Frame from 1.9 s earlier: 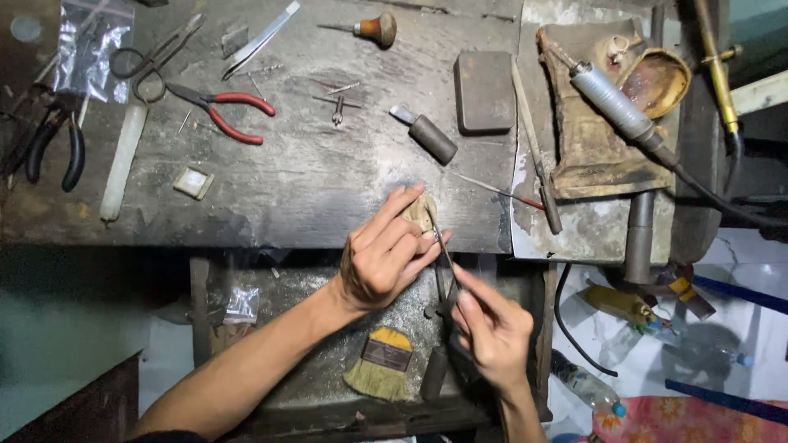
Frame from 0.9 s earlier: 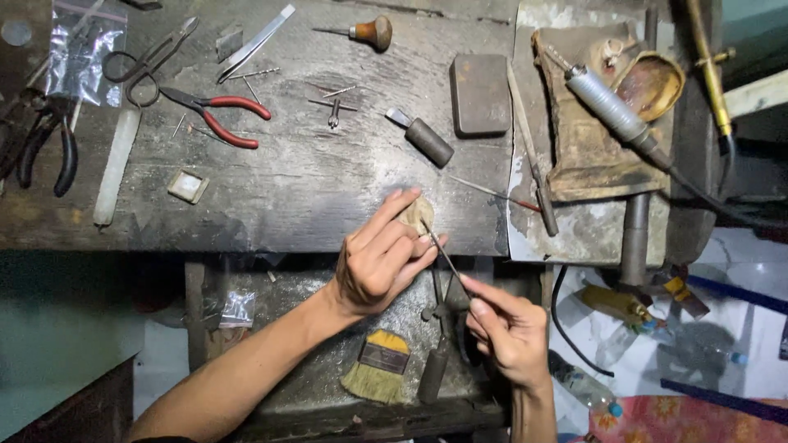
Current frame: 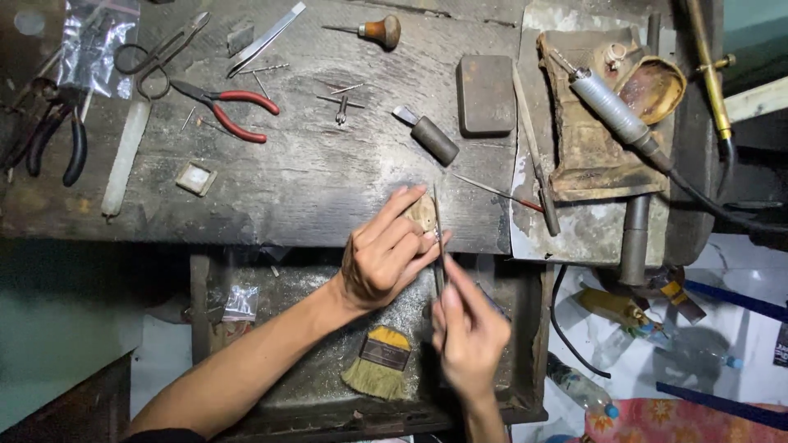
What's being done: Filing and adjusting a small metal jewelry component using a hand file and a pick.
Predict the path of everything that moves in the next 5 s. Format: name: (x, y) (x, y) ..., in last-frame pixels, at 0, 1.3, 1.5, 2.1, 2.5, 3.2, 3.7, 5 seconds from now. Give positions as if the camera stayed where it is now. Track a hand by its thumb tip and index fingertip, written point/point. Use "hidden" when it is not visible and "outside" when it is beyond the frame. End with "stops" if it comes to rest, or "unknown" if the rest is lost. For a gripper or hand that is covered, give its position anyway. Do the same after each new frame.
slim metal hand file: (441, 242) (428, 272) (441, 242) (437, 251) (432, 256) (421, 272) (440, 241) (431, 268)
left hand: (448, 240)/(424, 250) (447, 232)/(421, 254) (435, 237)/(418, 252) (438, 235)/(417, 251) (435, 237)/(414, 252) (438, 238)/(418, 253) (439, 242)/(428, 245) (436, 237)/(435, 227)
right hand: (446, 294)/(448, 262) (406, 324)/(429, 289) (419, 290)/(444, 256) (408, 309)/(430, 279) (401, 305)/(405, 288) (396, 319)/(399, 299) (422, 286)/(425, 270) (419, 321)/(423, 296)

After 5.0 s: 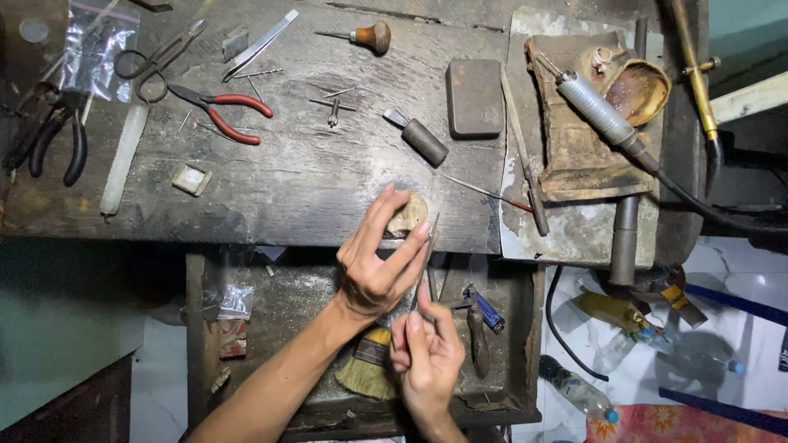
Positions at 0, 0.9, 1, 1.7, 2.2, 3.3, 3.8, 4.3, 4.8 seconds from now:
slim metal hand file: (424, 268) (425, 263) (421, 273) (427, 248) (425, 252) (433, 268) (433, 230) (440, 254) (432, 229)
right hand: (411, 320)/(415, 295) (411, 314)/(405, 303) (402, 326)/(400, 310) (409, 291)/(411, 272) (398, 294)/(404, 277) (426, 322)/(421, 305) (437, 275)/(430, 257) (451, 303)/(444, 294) (446, 270)/(438, 264)

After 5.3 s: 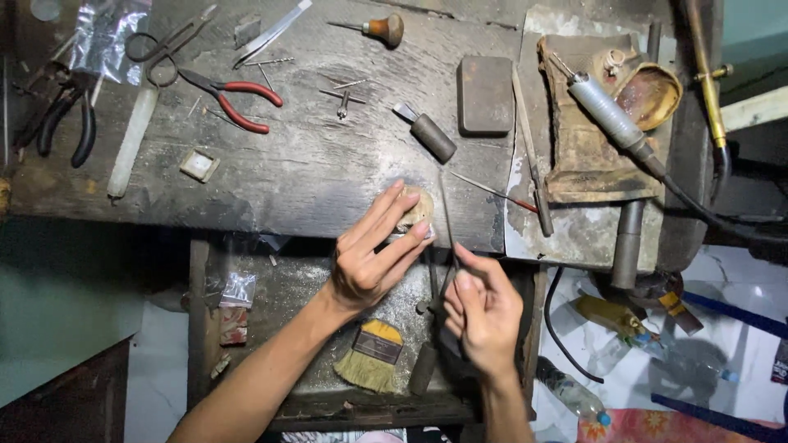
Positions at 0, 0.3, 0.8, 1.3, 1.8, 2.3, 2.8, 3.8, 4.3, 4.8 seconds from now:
slim metal hand file: (448, 229) (426, 269) (430, 256) (428, 225) (433, 257) (436, 223) (431, 247) (439, 231) (456, 240) (423, 231)
small silver jewelry piece: (427, 228) (428, 226) (424, 226) (423, 226) (424, 227) (426, 226) (424, 227) (427, 227) (438, 197) (406, 192)
left hand: (429, 237)/(426, 223) (416, 235)/(428, 227) (419, 232)/(419, 232) (420, 231)/(419, 229) (421, 230)/(420, 230) (419, 232)/(422, 228) (423, 234)/(421, 228) (432, 232)/(421, 230) (449, 219)/(449, 186) (401, 196)/(414, 182)
right hand: (459, 278)/(454, 252) (424, 318)/(428, 281) (421, 309)/(420, 289) (439, 275)/(430, 260) (434, 304)/(430, 302) (428, 277)/(425, 264) (409, 301)/(410, 289) (438, 287)/(448, 255) (444, 297)/(456, 261) (404, 286)/(415, 260)

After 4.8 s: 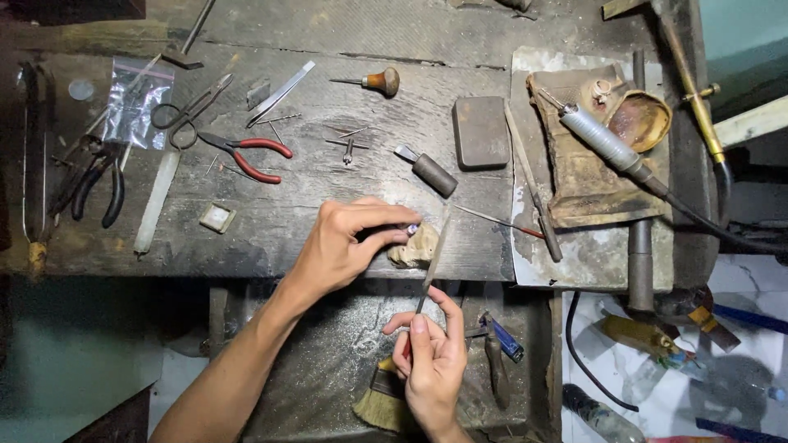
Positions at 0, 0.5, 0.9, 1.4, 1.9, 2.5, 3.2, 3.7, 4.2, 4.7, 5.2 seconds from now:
slim metal hand file: (432, 265) (431, 264) (424, 254) (412, 259) (417, 252) (416, 249) (428, 243) (418, 255) (420, 249) (426, 240) (427, 238)
small silver jewelry piece: (412, 229) (420, 227) (422, 227) (423, 228) (423, 231) (421, 231) (426, 228) stops
left hand: (408, 233)/(419, 219) (412, 230)/(425, 220) (413, 230)/(425, 219) (410, 234)/(425, 212) (410, 236)/(428, 208) (411, 237)/(428, 210) (415, 231)/(426, 223) (411, 234)/(432, 216) (414, 233)/(433, 217) (413, 237)/(432, 209) (416, 236)/(431, 224)
right hand: (417, 321)/(426, 293) (406, 324)/(425, 289) (403, 313)/(418, 287) (380, 321)/(392, 297) (381, 313)/(395, 291) (384, 295)/(395, 290) (399, 306)/(417, 278) (383, 310)/(396, 284) (379, 294)/(392, 286) (383, 283)/(400, 278) (383, 278)/(399, 273)

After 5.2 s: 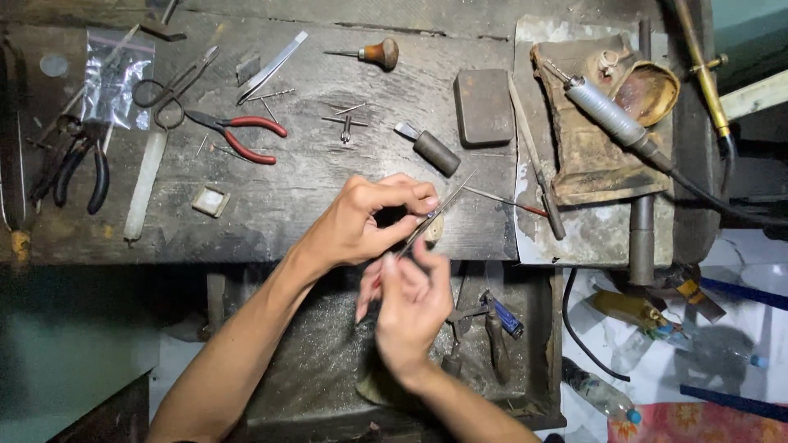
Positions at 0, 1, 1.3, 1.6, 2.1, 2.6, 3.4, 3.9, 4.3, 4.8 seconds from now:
slim metal hand file: (430, 219) (431, 219) (429, 221) (422, 235) (427, 233) (429, 230) (432, 222) (432, 224) (426, 239) (425, 241)
left hand: (418, 217)/(433, 205) (422, 218)/(431, 210) (421, 216)/(437, 198) (415, 214)/(424, 210) (416, 216)/(412, 216) (415, 215)/(406, 215) (419, 212)/(414, 215) stops
right hand: (385, 261)/(402, 256) (386, 263)/(405, 256) (392, 266)/(407, 257) (384, 291)/(394, 279) (388, 297)/(394, 283) (399, 287)/(406, 265) (398, 293)/(404, 272) (406, 283)/(409, 260) (399, 308)/(402, 290) (398, 309)/(398, 299)

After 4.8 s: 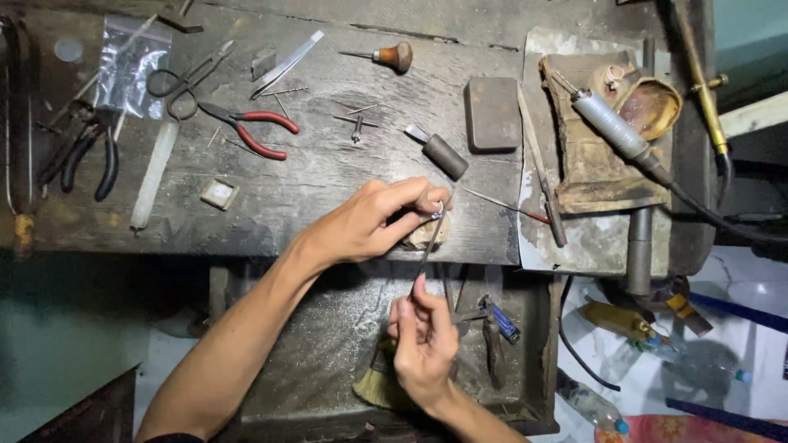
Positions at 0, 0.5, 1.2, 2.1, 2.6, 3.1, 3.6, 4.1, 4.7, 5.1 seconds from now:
slim metal hand file: (431, 244) (457, 254) (474, 261) (464, 251) (456, 259) (460, 256) (458, 251) (463, 239) (458, 264) (462, 248)
small silver jewelry piece: (438, 213) (432, 213) (459, 236) (455, 232) (457, 235) stops
left hand: (426, 213)/(428, 215) (436, 229)/(445, 204) (463, 247)/(466, 225) (448, 238)/(465, 230) (453, 242)/(467, 232) (451, 245)/(464, 233) (453, 241)/(465, 245) stops
right hand: (402, 309)/(402, 300) (435, 307)/(458, 276) (466, 312)/(472, 290) (453, 303)/(467, 272) (449, 309)/(458, 281) (451, 305)/(461, 277) (451, 303)/(461, 273) (458, 289)/(467, 261) (446, 313)/(458, 287) (457, 295)/(466, 270)

